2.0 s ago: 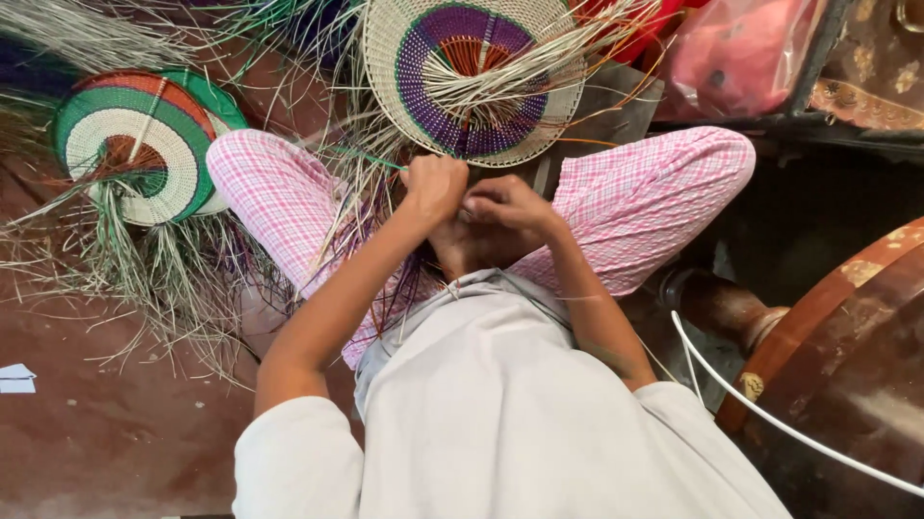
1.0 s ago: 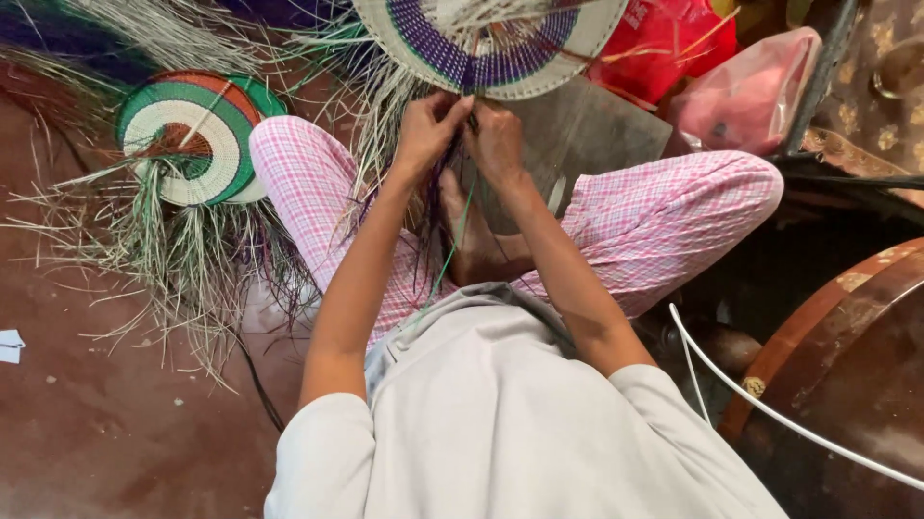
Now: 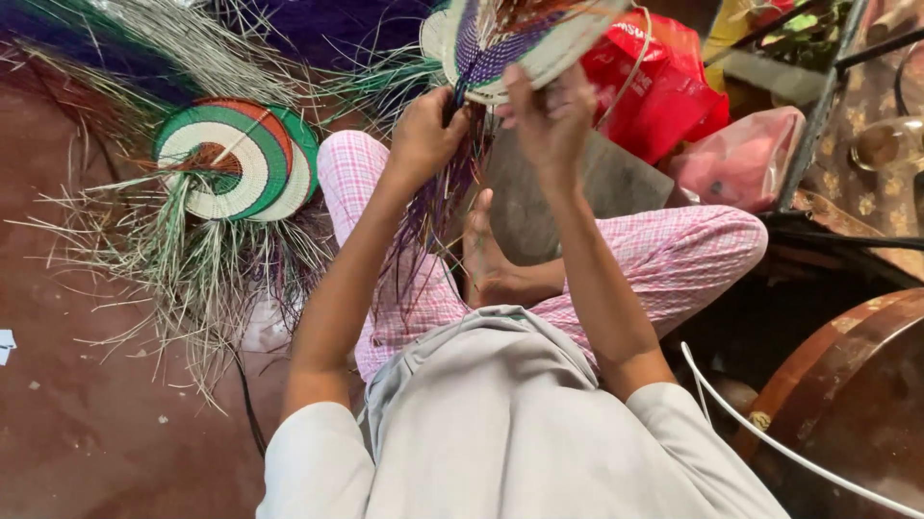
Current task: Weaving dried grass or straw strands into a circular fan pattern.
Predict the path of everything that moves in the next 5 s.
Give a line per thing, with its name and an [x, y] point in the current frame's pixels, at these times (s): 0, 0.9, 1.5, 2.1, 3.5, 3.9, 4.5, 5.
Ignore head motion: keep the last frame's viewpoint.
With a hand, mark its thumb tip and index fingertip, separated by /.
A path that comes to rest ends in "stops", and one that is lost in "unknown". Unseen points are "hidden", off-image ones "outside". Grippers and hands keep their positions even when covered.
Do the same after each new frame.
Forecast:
purple and cream woven straw fan: [527, 32] [488, 33] [476, 26] [585, 117] [408, 56] [393, 60] [421, 83] [421, 104]
left hand: [464, 110]/[455, 113] [451, 117]/[449, 114] [398, 99]/[407, 98] [463, 138]/[460, 131] [339, 92]/[334, 95] [329, 102]/[325, 107] [337, 128]/[326, 117] [349, 154]/[329, 166]
right hand: [513, 72]/[525, 62] [502, 80]/[493, 64] [516, 144]/[509, 134] [870, 135]/[832, 42] [686, 144]/[631, 97] [744, 133]/[694, 80] [686, 100]/[668, 81] [405, 143]/[409, 126]

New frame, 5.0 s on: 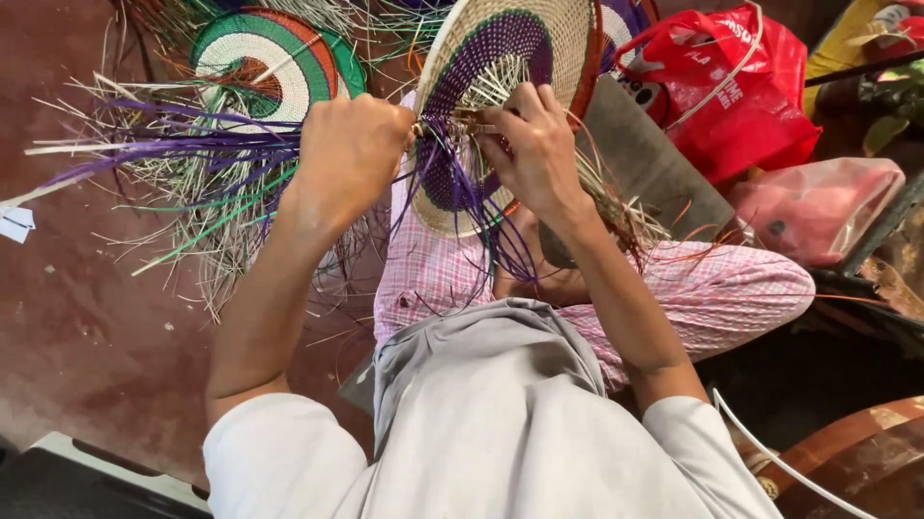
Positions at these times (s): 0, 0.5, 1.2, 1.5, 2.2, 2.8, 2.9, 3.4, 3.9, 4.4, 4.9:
purple and cream woven straw fan: [508, 94] [491, 96] [502, 86] [546, 66] [606, 80] [609, 92] [621, 89] [657, 113] [602, 94] [609, 102] [648, 100]
left hand: [417, 135]/[393, 143] [397, 144]/[388, 133] [395, 137]/[384, 129] [435, 123]/[427, 100] [468, 134]/[446, 144] [546, 156]/[534, 163] [550, 161]/[541, 164] [567, 158]/[556, 168] [555, 156]/[548, 175] [554, 181]/[547, 187] [538, 222]/[537, 199]
right hand: [478, 133]/[488, 116] [482, 125]/[492, 128] [511, 151]/[555, 96] [529, 128]/[590, 66] [811, 44]/[830, 40] [631, 151]/[647, 115] [600, 169]/[613, 127] [636, 128]/[643, 117] [663, 158]/[674, 136] [578, 177]/[595, 142] [607, 145]/[598, 154]

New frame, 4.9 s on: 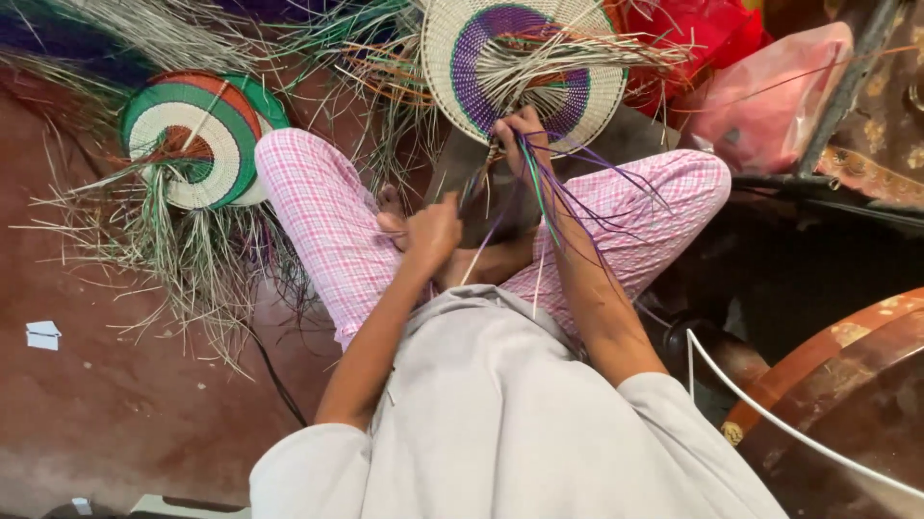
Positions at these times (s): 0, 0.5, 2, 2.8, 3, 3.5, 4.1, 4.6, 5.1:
purple and cream woven straw fan: [523, 62] [526, 70] [432, 90] [438, 105] [439, 107] [451, 112] [447, 110] [450, 109] [454, 105]
left hand: [454, 220]/[448, 197] [418, 263]/[413, 264] [441, 152]/[438, 157] [444, 192]/[449, 163] [406, 150]/[411, 146] [280, 135]/[292, 127] [365, 119]/[358, 91] [406, 142]/[408, 115] [333, 139]/[310, 150]
right hand: [498, 122]/[497, 131] [497, 110]/[485, 118] [437, 182]/[442, 151] [458, 160]/[457, 157] [484, 158]/[484, 154] [582, 144]/[578, 164] [594, 142]/[631, 166] [501, 163]/[525, 171] [460, 179]/[473, 169]

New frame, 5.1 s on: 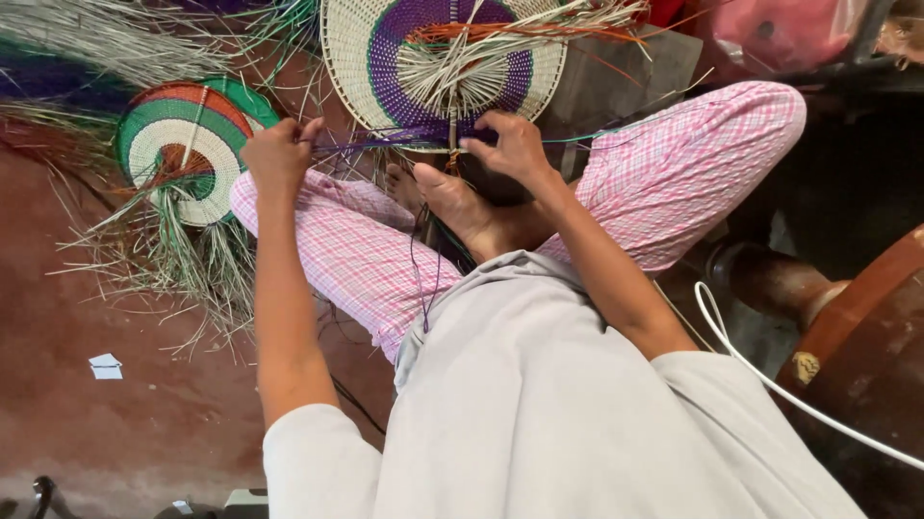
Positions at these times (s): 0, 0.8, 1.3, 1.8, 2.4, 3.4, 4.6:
left hand: [325, 125]/[304, 142] [289, 67]/[185, 11] [458, 98]/[425, 109] [428, 124]/[423, 134] [460, 155]/[440, 162] [420, 137]/[419, 136] [446, 137]/[429, 154]
right hand: [466, 143]/[477, 129] [464, 128]/[469, 129] [465, 134]/[475, 133] [473, 131]/[478, 129] [478, 126]/[487, 129] [521, 112]/[499, 115] [455, 135]/[454, 136]

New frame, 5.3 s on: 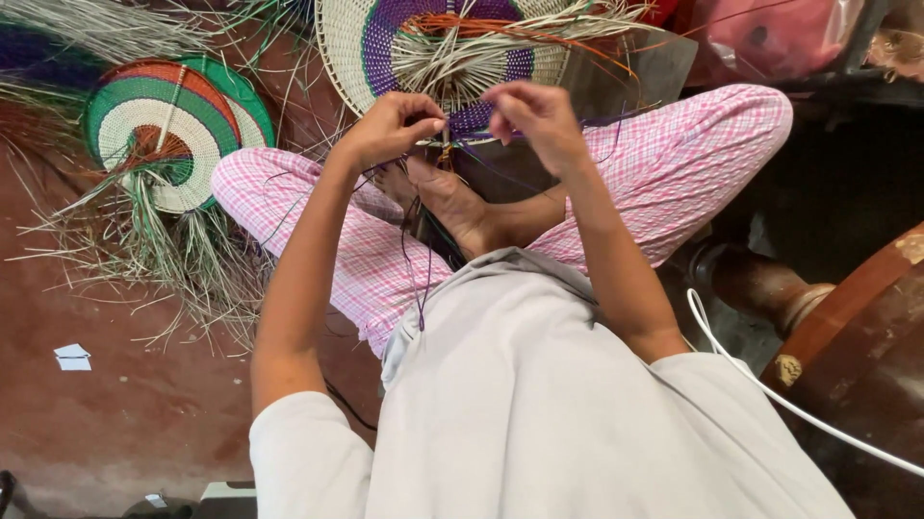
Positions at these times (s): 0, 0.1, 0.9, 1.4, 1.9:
left hand: [444, 125]/[445, 129] [447, 128]/[446, 133] [394, 81]/[383, 84] [448, 149]/[436, 159] [411, 189]/[410, 184]
right hand: [496, 121]/[484, 107] [460, 127]/[460, 137] [512, 148]/[521, 159] [463, 155]/[473, 129] [467, 137]/[476, 130]

